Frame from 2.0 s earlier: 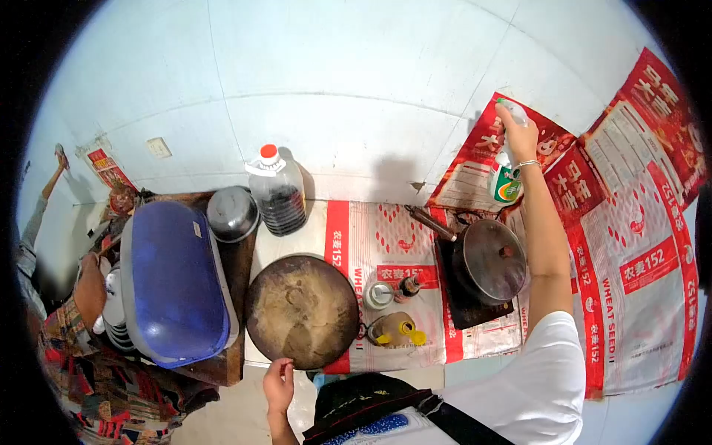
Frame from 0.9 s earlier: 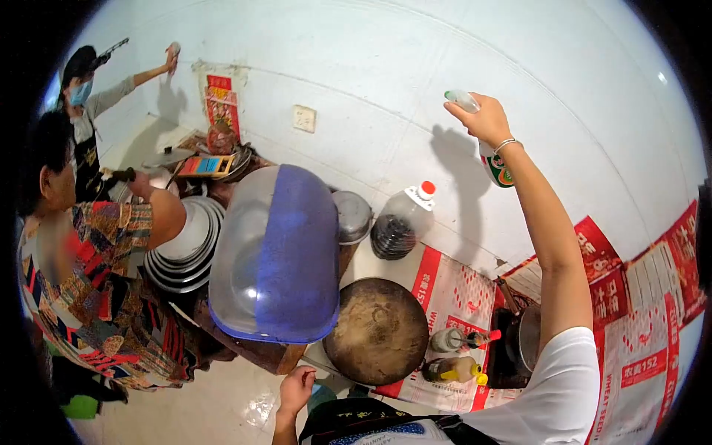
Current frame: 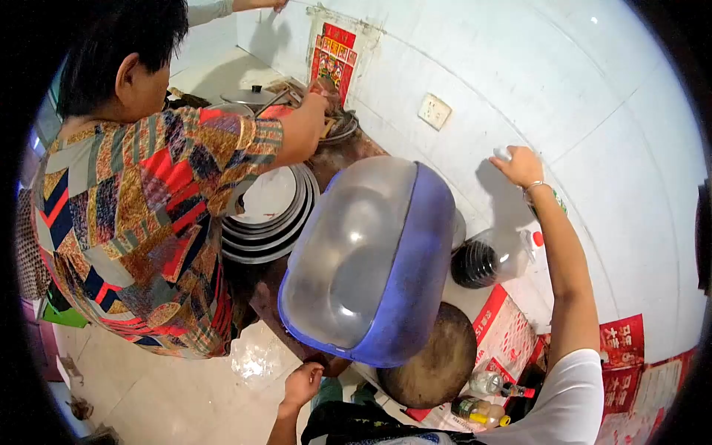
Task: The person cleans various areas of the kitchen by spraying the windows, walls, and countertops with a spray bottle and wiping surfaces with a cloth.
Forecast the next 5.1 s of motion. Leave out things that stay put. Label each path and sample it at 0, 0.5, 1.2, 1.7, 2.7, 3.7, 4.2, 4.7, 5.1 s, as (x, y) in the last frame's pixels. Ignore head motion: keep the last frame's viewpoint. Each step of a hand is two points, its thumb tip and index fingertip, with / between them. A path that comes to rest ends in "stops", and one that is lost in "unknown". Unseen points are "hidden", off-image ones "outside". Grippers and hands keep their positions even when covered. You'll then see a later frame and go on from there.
white spray bottle with green label and trigger: (538, 196) (560, 229) (507, 442) outside hidden hidden hidden hidden hidden
left hand: (320, 369)/(320, 366) (313, 382)/(312, 377) outside outside outside unknown
right hand: (494, 156)/(510, 156) (560, 156)/(556, 159) (492, 427)/(488, 414) outside unknown

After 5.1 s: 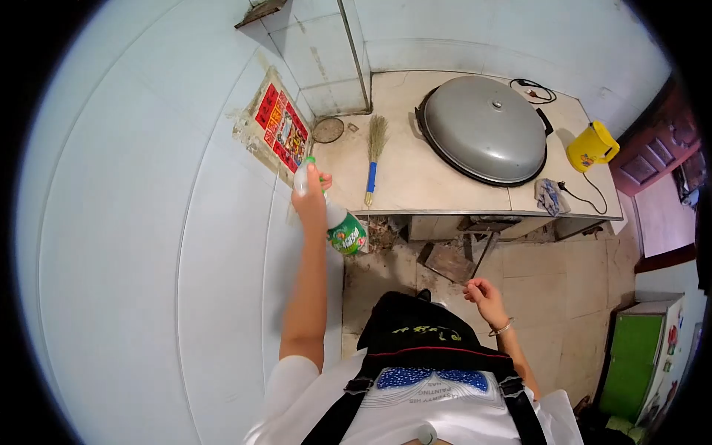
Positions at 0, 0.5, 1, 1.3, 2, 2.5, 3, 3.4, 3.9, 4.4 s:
white spray bottle with green label and trigger: (337, 221) (327, 144) (323, 141) (329, 137) (321, 136) (320, 188) (315, 220) (315, 222) (279, 105) (277, 61)
left hand: (308, 163)/(321, 171) (307, 105)/(315, 117) (310, 106)/(314, 118) (327, 100)/(328, 113) (311, 102)/(314, 116) (315, 147)/(315, 161) (309, 176)/(306, 191) (315, 178)/(308, 191) (279, 61)/(274, 75) (286, 11)/(281, 28)
right hand: (469, 284)/(467, 284) (468, 248)/(466, 251) (444, 230)/(443, 233) (442, 228)/(442, 232) (442, 231)/(442, 235) (443, 233)/(443, 236) (452, 249)/(452, 250) (456, 248)/(456, 251) (459, 242)/(458, 245) (461, 233)/(462, 238)

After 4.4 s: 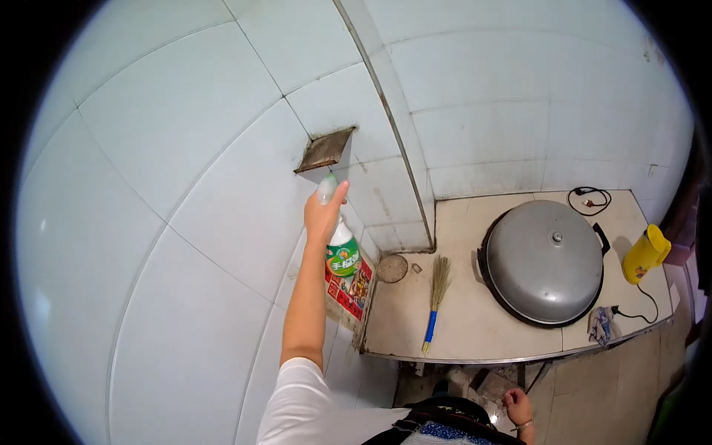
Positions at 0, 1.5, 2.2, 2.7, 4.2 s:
white spray bottle with green label and trigger: (339, 239) (336, 132) (416, 291) (436, 342) (551, 307)
left hand: (344, 180)/(342, 194) (321, 68)/(327, 69) (439, 247)/(434, 257) (475, 326)/(462, 329) (577, 288)/(574, 281)
right hand: (507, 391)/(507, 394) (530, 396)/(530, 396) (522, 416)/(521, 418) (512, 427)/(511, 429) outside

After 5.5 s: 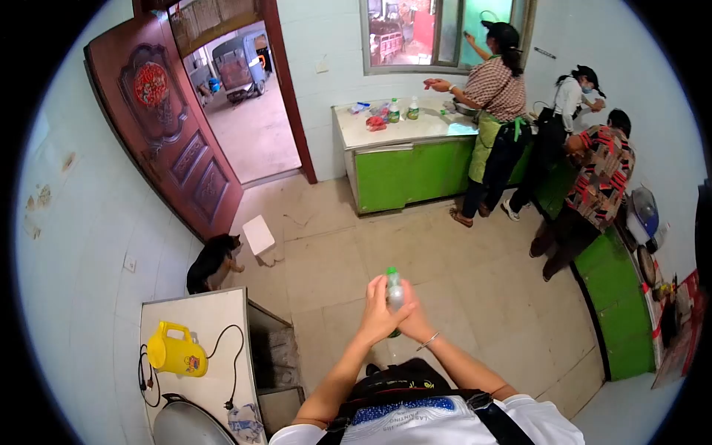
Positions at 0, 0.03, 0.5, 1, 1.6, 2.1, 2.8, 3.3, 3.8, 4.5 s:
white spray bottle with green label and trigger: (395, 303) (395, 294) (418, 246) (356, 201) (247, 196) (353, 153) (409, 108) (416, 71) (419, 72) (431, 79)
left hand: (410, 303)/(387, 273) (406, 296)/(384, 266) (329, 242)/(326, 242) (262, 229)/(275, 244) (208, 279)/(219, 284) (257, 201)/(259, 205) (342, 135)/(341, 137) (344, 119)/(343, 120) (364, 127)/(362, 129) (365, 131)/(362, 134)
right hand: (386, 304)/(394, 278) (386, 294)/(394, 271) (410, 215)/(413, 211) (337, 180)/(338, 177) (228, 197)/(234, 193) (334, 140)/(341, 145) (403, 97)/(405, 102) (410, 60)/(413, 64) (419, 58)/(418, 63) (439, 64)/(436, 68)

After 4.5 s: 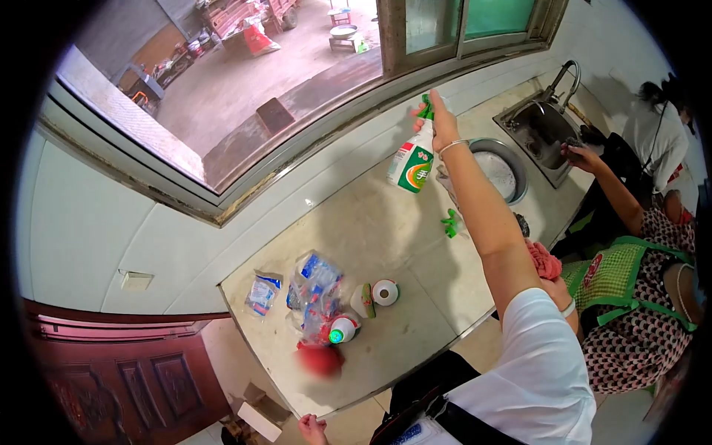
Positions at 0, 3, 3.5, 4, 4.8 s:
white spray bottle with green label and trigger: (415, 157) hidden hidden (539, 19) outside

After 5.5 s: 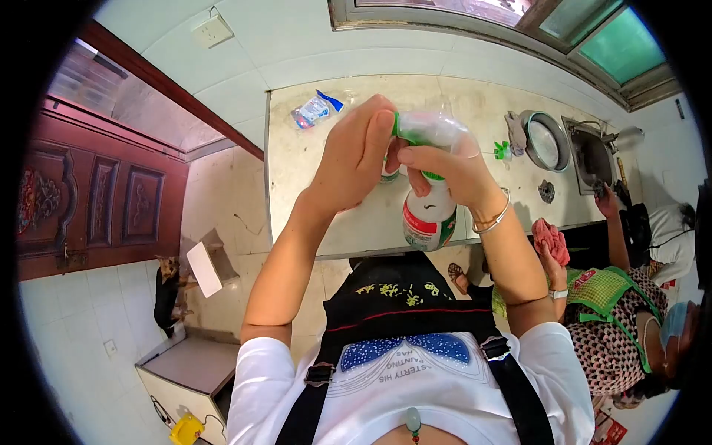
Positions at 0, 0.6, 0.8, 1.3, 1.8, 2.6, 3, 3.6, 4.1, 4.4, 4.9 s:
white spray bottle with green label and trigger: (429, 202) (550, 129) (613, 75) (636, 49) (480, 144) (436, 219) (408, 277) (330, 322) (289, 329) (263, 346) (270, 378)
red cleaning cloth: (319, 198) (319, 198) (319, 198) (319, 198) (319, 198) (319, 198) (317, 213) (318, 244) (322, 262) (319, 255) (300, 232)
left hand: (388, 107)/(392, 130) (263, 183)/(277, 180) (277, 192)/(287, 189) (288, 200)/(295, 197) (428, 57)/(443, 85) (242, 126)/(248, 125) (296, 219)/(292, 215) (235, 265)/(255, 252) (245, 288)/(261, 281) (227, 310)/(226, 294) (232, 327)/(217, 306)
right hand: (404, 150)/(394, 142) (572, 43)/(560, 42) unknown

